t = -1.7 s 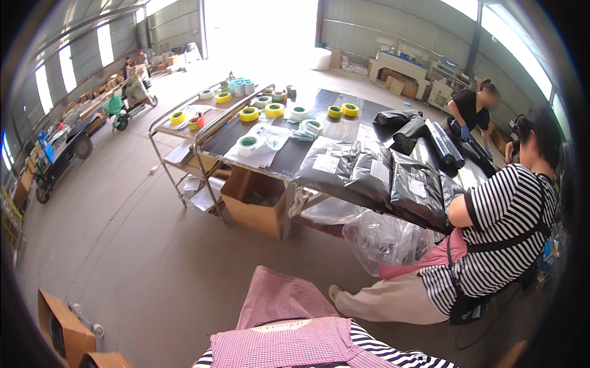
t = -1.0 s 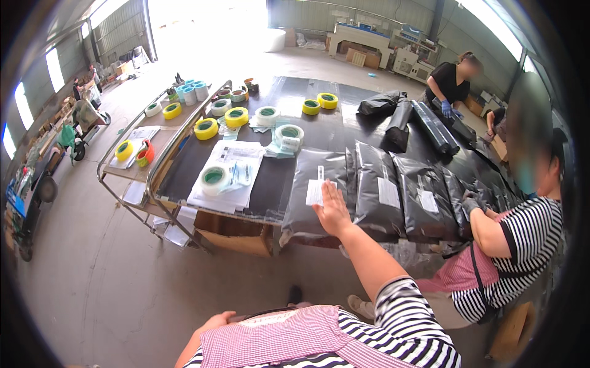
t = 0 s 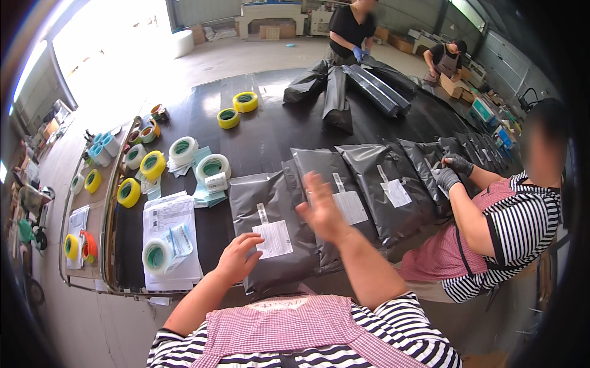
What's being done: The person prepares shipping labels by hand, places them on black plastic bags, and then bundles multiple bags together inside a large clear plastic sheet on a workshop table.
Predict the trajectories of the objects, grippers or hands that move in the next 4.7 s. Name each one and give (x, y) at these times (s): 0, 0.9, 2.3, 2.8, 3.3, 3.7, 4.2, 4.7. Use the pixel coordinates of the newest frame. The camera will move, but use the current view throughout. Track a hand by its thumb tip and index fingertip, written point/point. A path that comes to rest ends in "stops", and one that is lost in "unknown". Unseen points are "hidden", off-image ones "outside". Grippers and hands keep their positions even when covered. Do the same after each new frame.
black plastic mailer with label: (272, 230) (272, 230) (295, 219) (240, 191) hidden hidden hidden hidden
black plastic mailer with label: (337, 198) (337, 198) (357, 173) (312, 216) (301, 218) (319, 216) (338, 203) (347, 198)
black plastic mailer with label: (387, 189) (387, 189) (387, 189) (387, 189) (387, 189) (387, 189) (387, 189) (430, 152)
left hand: (261, 254)/(262, 239) (289, 234)/(284, 209) (251, 224)/(254, 223) (251, 228)/(249, 224) (243, 221)/(250, 222) (268, 209)/(271, 206) (280, 196)/(277, 201) (291, 201)/(286, 209)
right hand: (298, 209)/(310, 176) (317, 206)/(333, 180) (365, 195)/(370, 193) (255, 237)/(250, 218) (358, 193)/(368, 185) (384, 198)/(374, 201) (405, 189)/(412, 186) (437, 165)/(434, 154)

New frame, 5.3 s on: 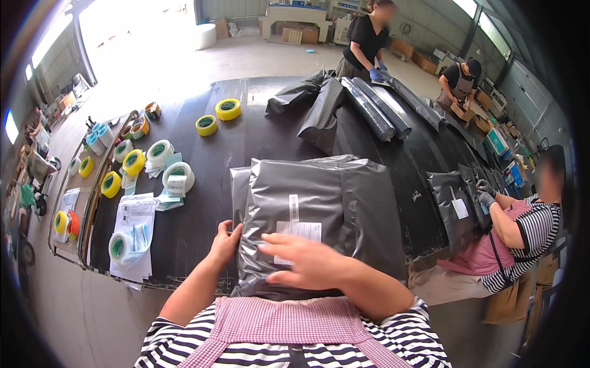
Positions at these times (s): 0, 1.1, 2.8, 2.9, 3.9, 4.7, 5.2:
black plastic mailer with label: (313, 225) (300, 213) (289, 199) stops
left hand: (239, 226)/(228, 224) (363, 268)/(378, 253) (366, 253)/(383, 232) (366, 253)/(383, 231) (364, 252)/(382, 230) stops
right hand: (278, 265)/(275, 229) (275, 211)/(251, 194) (265, 172)/(253, 165) stops

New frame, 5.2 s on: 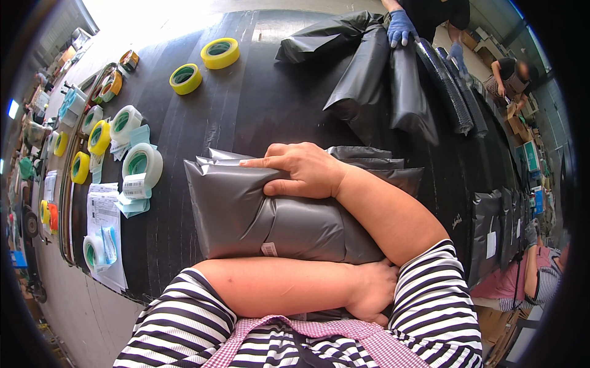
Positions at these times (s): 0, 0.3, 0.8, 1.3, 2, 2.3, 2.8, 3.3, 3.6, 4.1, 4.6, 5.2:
black plastic mailer with label: (300, 235) (299, 234) (297, 233) (296, 233) (296, 233) (296, 231) (295, 230) (294, 230) (296, 225) (330, 241) (332, 262) (342, 250)
left hand: (382, 323)/(409, 292) (382, 324)/(408, 293) (382, 322)/(406, 293) (381, 320)/(398, 295) (381, 320)/(398, 294) (381, 320)/(398, 295) (382, 319)/(396, 294) (381, 320)/(392, 296) (374, 318)/(395, 295) (361, 308)/(396, 289) (351, 298)/(392, 275) (251, 263)/(250, 255)
right hand: (267, 192)/(248, 166) (265, 192)/(248, 167) (266, 193)/(248, 167) (267, 194)/(249, 165) (267, 195)/(248, 156) (267, 194)/(248, 155) (268, 194)/(249, 153) (267, 196)/(249, 156) (267, 195)/(250, 157) (414, 226)/(425, 199) (422, 275)/(421, 264) (412, 265)/(396, 257)

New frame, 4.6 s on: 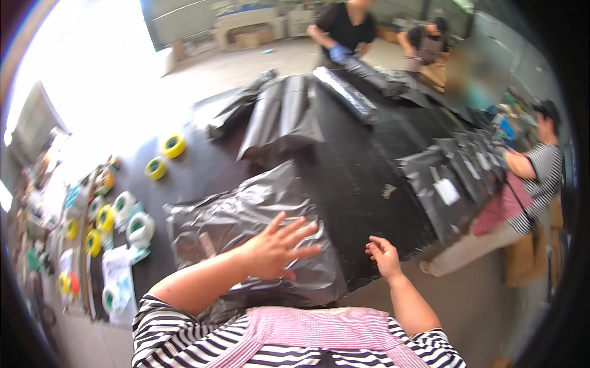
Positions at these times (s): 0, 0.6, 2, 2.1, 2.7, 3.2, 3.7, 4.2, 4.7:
black plastic mailer with label: (254, 244) (279, 244) (360, 195) stops
large clear plastic bag: hidden hidden (318, 291) (318, 291) (304, 272) (309, 273) (312, 309) (347, 347) outside
left hand: (287, 273)/(309, 243) (211, 265)/(218, 269) (281, 343)/(285, 332) (280, 336)/(283, 325) (300, 266)/(299, 260) (282, 256)/(280, 251) (279, 341)/(283, 340) (320, 356)/(300, 334) outside/(278, 360)
right hand: (372, 245)/(371, 238) (340, 236)/(331, 239) (340, 352)/(343, 349) (335, 355)/(338, 352) outside outside outside (340, 344)/(339, 337) (327, 348)/(324, 341)

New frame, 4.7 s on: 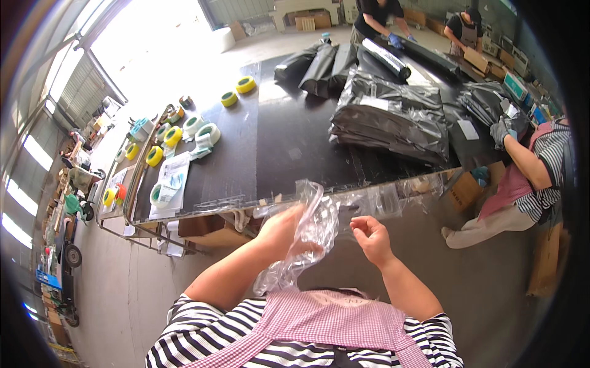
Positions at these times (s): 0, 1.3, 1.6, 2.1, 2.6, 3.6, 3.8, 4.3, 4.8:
black plastic mailer with label: (392, 112) (392, 112) (392, 112) (392, 112) (392, 112) (392, 112) (392, 112) (393, 123) (381, 121)
large clear plastic bag: (302, 239) (250, 141) (259, 158) (260, 166) (255, 156) (270, 127) (276, 141) (276, 135) (271, 142)
left hand: (318, 251)/(307, 217) (270, 229)/(265, 213) (281, 250)/(287, 232) (263, 210)/(234, 199) (271, 223)/(241, 211) (281, 159)/(268, 144) (270, 145)/(257, 138) (268, 151)/(266, 141) (313, 191)/(312, 169)
right hand: (354, 231)/(352, 222) (315, 106)/(309, 105) (311, 122)/(302, 117) (293, 151)/(298, 131) (265, 137)/(261, 122) (288, 62)/(282, 45) (312, 84)/(315, 66) (445, 133)/(435, 147) (424, 147)/(413, 152)

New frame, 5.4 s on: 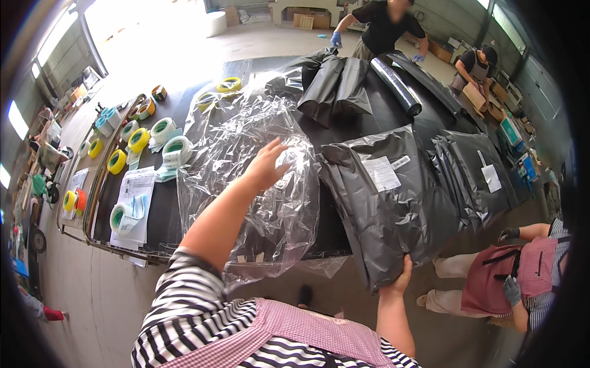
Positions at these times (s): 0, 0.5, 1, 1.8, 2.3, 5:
black plastic mailer with label: (392, 202) (369, 209) (368, 205) (375, 211) (383, 224) (256, 240)
large clear plastic bag: (249, 184) (233, 173) (231, 165) (232, 155) (239, 161) (237, 148)
left hand: (289, 171)/(285, 152) (253, 228)/(249, 204) (309, 202)/(304, 197) (296, 187)/(285, 155) (261, 206)/(255, 205) (201, 207)/(196, 192)
right hand: (409, 255)/(397, 243) (364, 278)/(335, 279) (407, 208)/(406, 213) (428, 224)/(422, 219) (442, 256)/(438, 245) (334, 234)/(323, 238)

